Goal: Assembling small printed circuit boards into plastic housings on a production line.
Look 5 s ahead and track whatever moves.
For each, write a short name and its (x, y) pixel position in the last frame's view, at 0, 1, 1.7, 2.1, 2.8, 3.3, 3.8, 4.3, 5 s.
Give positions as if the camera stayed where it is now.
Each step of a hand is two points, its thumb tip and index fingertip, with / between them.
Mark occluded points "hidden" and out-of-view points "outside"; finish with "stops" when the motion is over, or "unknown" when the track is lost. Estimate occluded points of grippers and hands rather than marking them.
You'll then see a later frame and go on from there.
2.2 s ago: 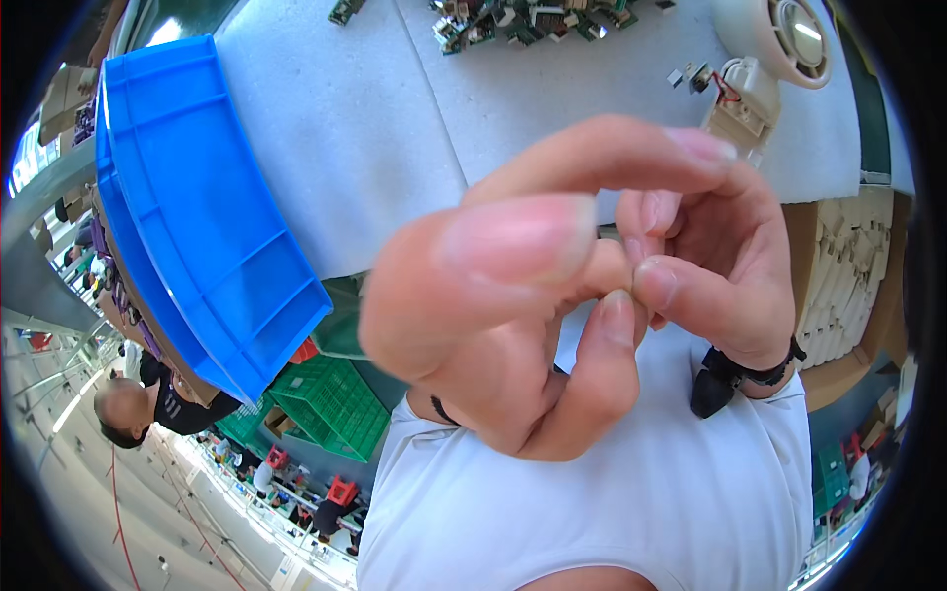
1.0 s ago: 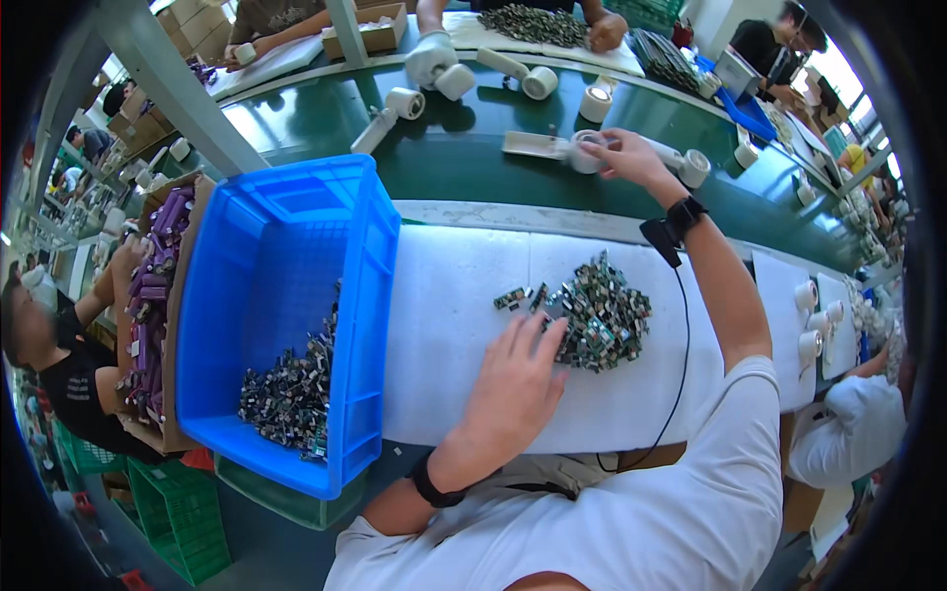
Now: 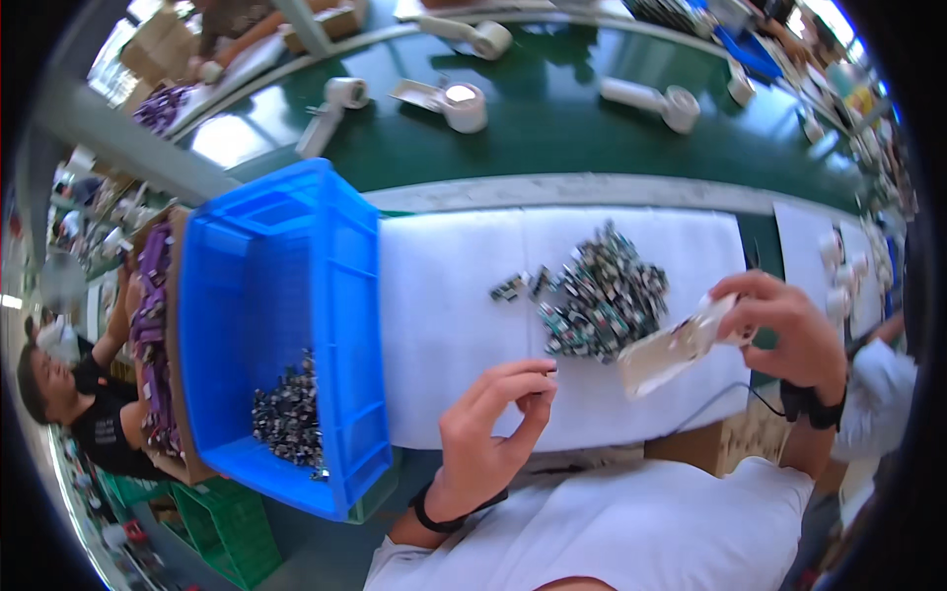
white handheld fan housing: (695, 337) (689, 375) (686, 378) (687, 378) (685, 378) (683, 388) stops
small green circuit board: (549, 372) (631, 429) (618, 412) (610, 403) (648, 388) (663, 398) (665, 411) (669, 407) (661, 406)
left hand: (543, 394)/(545, 384) (624, 442)/(652, 416) (612, 437)/(627, 401) (604, 422)/(631, 382) (638, 400)/(650, 374) (644, 409)/(668, 384) (642, 423)/(669, 402) (650, 421)/(672, 392) (646, 417)/(663, 390)
right hand: (747, 333)/(725, 315) (664, 389)/(668, 374) (666, 393)/(669, 380) (668, 391)/(670, 382) (670, 396)/(676, 389) (674, 409)/(681, 400) (673, 420)/(682, 407) (677, 418)/(687, 402) (670, 418)/(680, 402)

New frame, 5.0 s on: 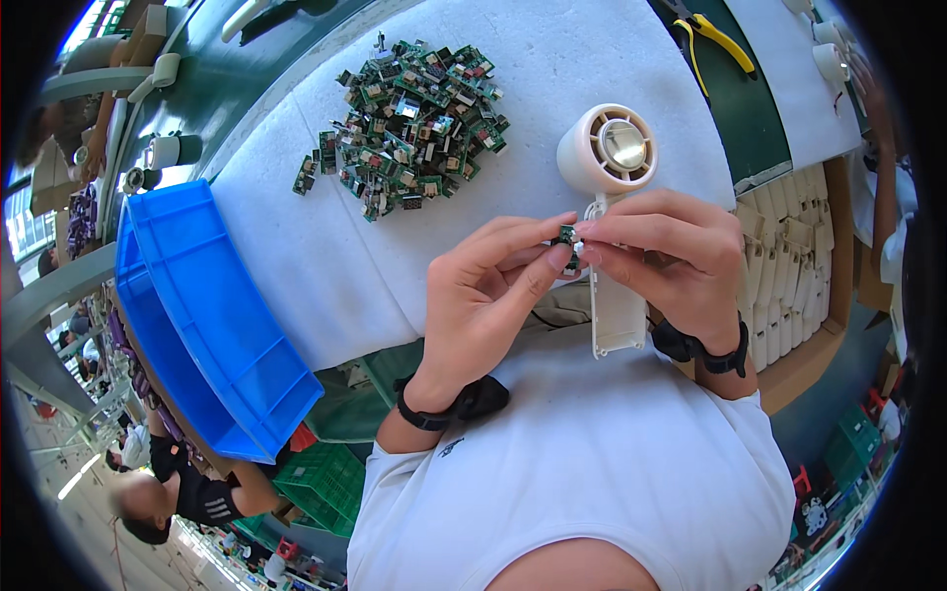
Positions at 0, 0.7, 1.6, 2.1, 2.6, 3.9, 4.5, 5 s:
white handheld fan housing: (613, 210) (599, 208) (598, 202) (593, 202) (590, 200) outside stops
white handheld fan housing: hidden hidden hidden hidden hidden outside (558, 162) (528, 184)
left hand: (554, 258)/(566, 212) (547, 244)/(555, 199) (539, 242)/(549, 204) (538, 240)/(555, 208) (541, 256)/(555, 216) (385, 286)/(375, 246) (467, 355)/(472, 333) (584, 331)/(619, 310)
right hand: (590, 253)/(589, 226) (597, 270)/(589, 242) (599, 224)/(590, 205) (583, 232)/(575, 216) (577, 238)/(571, 213) outside (651, 122)/(608, 82) (623, 210)/(587, 177)

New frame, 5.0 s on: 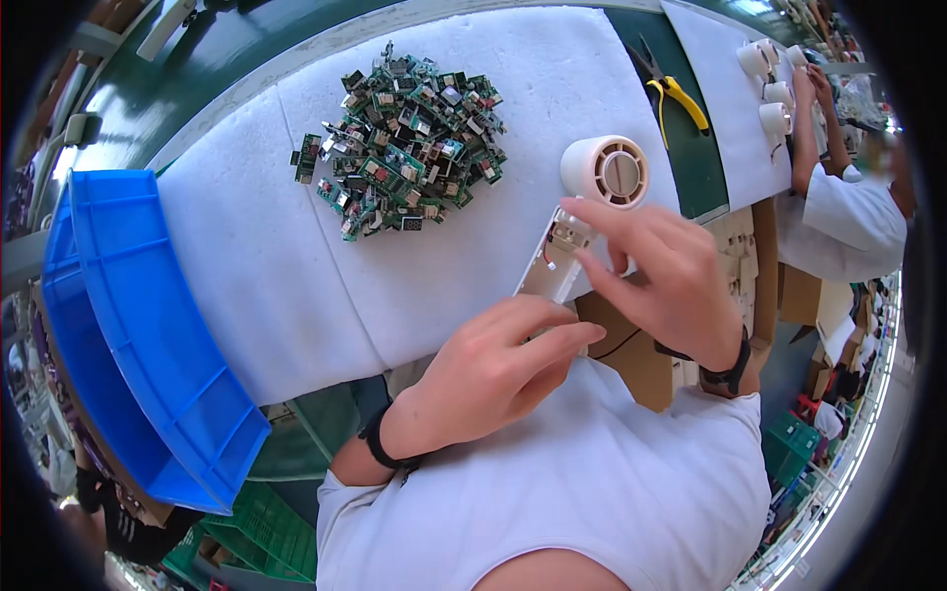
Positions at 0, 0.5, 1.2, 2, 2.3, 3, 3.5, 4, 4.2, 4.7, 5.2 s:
left hand: (557, 358)/(596, 336) (561, 348)/(596, 327) (566, 343)/(591, 325) (575, 323)/(588, 311) stops
right hand: (599, 247)/(577, 215) (569, 247)/(555, 224) (557, 252)/(546, 230) (562, 262)/(548, 243) (559, 273)/(547, 253) (558, 268)/(546, 244) (561, 259)/(549, 239) (553, 255)/(549, 231) stops

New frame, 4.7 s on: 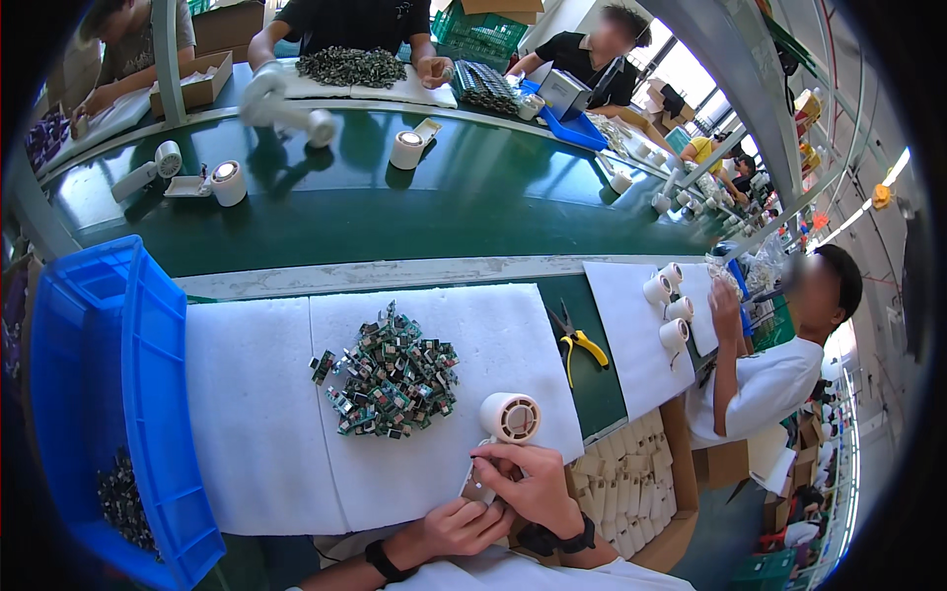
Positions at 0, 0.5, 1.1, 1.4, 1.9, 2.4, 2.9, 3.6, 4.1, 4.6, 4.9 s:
white handheld fan housing: (496, 442) (494, 442) (495, 441) (493, 443) (496, 438) (487, 461) (476, 462) stops
small green circuit board: hidden hidden hidden hidden hidden (446, 461) (457, 470) (466, 483) stops
left hand: (499, 516)/(509, 508) (500, 518)/(510, 510) (504, 518)/(511, 509) (503, 520)/(511, 511) (477, 527)/(492, 515) (440, 474)/(440, 450) (439, 480)/(448, 456) (447, 495)/(463, 474) (448, 497)/(464, 479) (454, 494)/(465, 470) (452, 492)/(462, 469)
right hand: (480, 464)/(477, 451) (479, 463)/(478, 452) (479, 463)/(476, 453) (478, 466)/(476, 454) (478, 460)/(476, 449) (478, 470)/(477, 459) (471, 477)/(473, 470) (479, 486)/(481, 472) (478, 486)/(481, 473) (484, 511)/(481, 498) (475, 510)/(473, 502)

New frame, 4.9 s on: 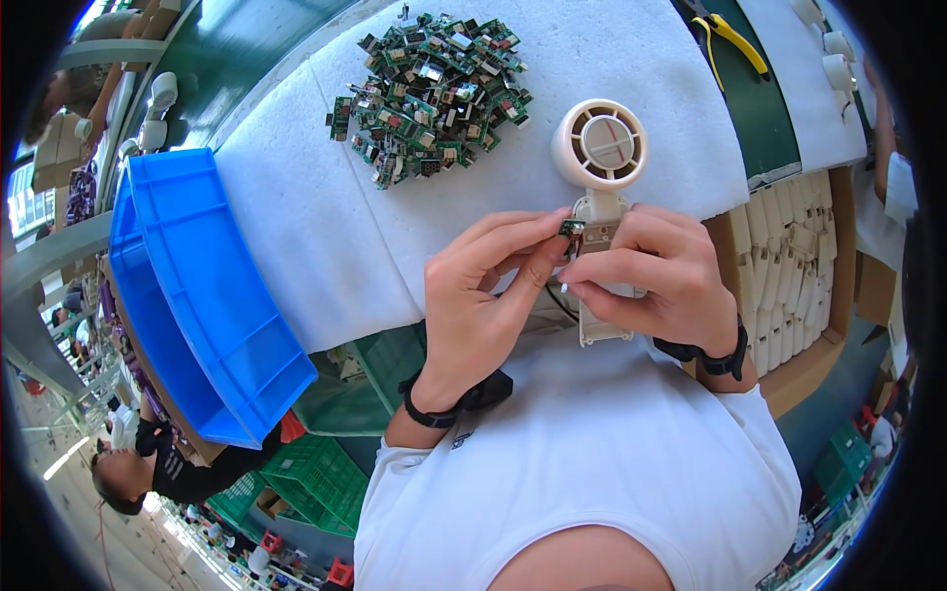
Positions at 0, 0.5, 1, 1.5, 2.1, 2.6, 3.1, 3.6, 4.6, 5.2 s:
white handheld fan housing: (602, 207) (600, 207) (593, 205) (602, 202) (606, 192) (594, 140) outside (160, 96) stops
white handheld fan housing: hidden hidden hidden hidden hidden hidden hidden outside (587, 166) (620, 148)
small green circuit board: (571, 228) (578, 233) (567, 229) (569, 223) (555, 220) (582, 164) hidden hidden hidden hidden
small green circuit board: hidden hidden hidden hidden hidden (347, 123) (541, 265) (542, 235) (495, 286) (529, 244)
left hand: (552, 250)/(562, 212) (548, 251)/(564, 218) (545, 255)/(555, 223) (545, 250)/(554, 216) (380, 180)/(332, 136) (342, 146)/(334, 125) (517, 263)/(514, 246) (521, 253)/(517, 226) (488, 288)/(469, 270) (581, 287)/(586, 264)
right hand: (587, 279)/(577, 268) (603, 235)/(605, 225) (582, 238)/(581, 221) (577, 244)/(577, 222) (589, 222)/(587, 186) (620, 106)/(542, 41) outside outside (666, 142)/(612, 132) (604, 197)/(585, 180)

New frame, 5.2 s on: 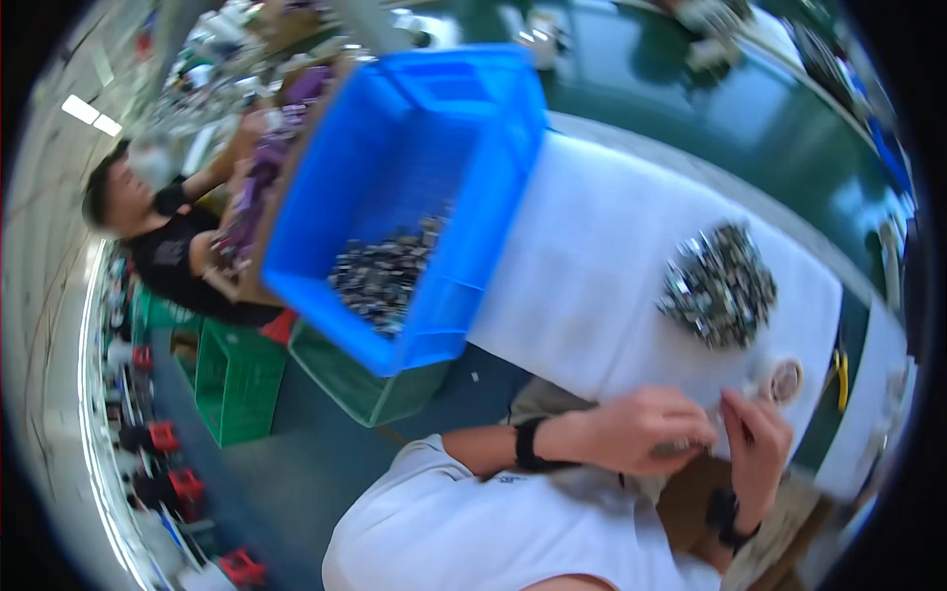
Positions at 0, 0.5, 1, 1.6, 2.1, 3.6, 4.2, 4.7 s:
white handheld fan housing: (762, 393) (756, 381) (745, 389) (744, 392) (737, 403) (724, 415) stops
small green circuit board: (697, 408) (725, 400) (713, 416) (704, 431) (699, 401) (687, 424) (696, 422) (707, 411)
left hand: (688, 451)/(708, 439) (711, 415)/(729, 391) (697, 429)/(715, 411) (689, 444)/(702, 429) (685, 418)/(708, 394) (665, 428)/(694, 418) (672, 420)/(697, 411) (685, 420)/(709, 403)
right hand: (728, 411)/(730, 395) (728, 396)/(733, 388) (726, 398)/(731, 393) (719, 406)/(720, 394) (712, 412)/(717, 405) (693, 435)/(705, 426) (692, 439)/(704, 431) (681, 451)/(687, 433)

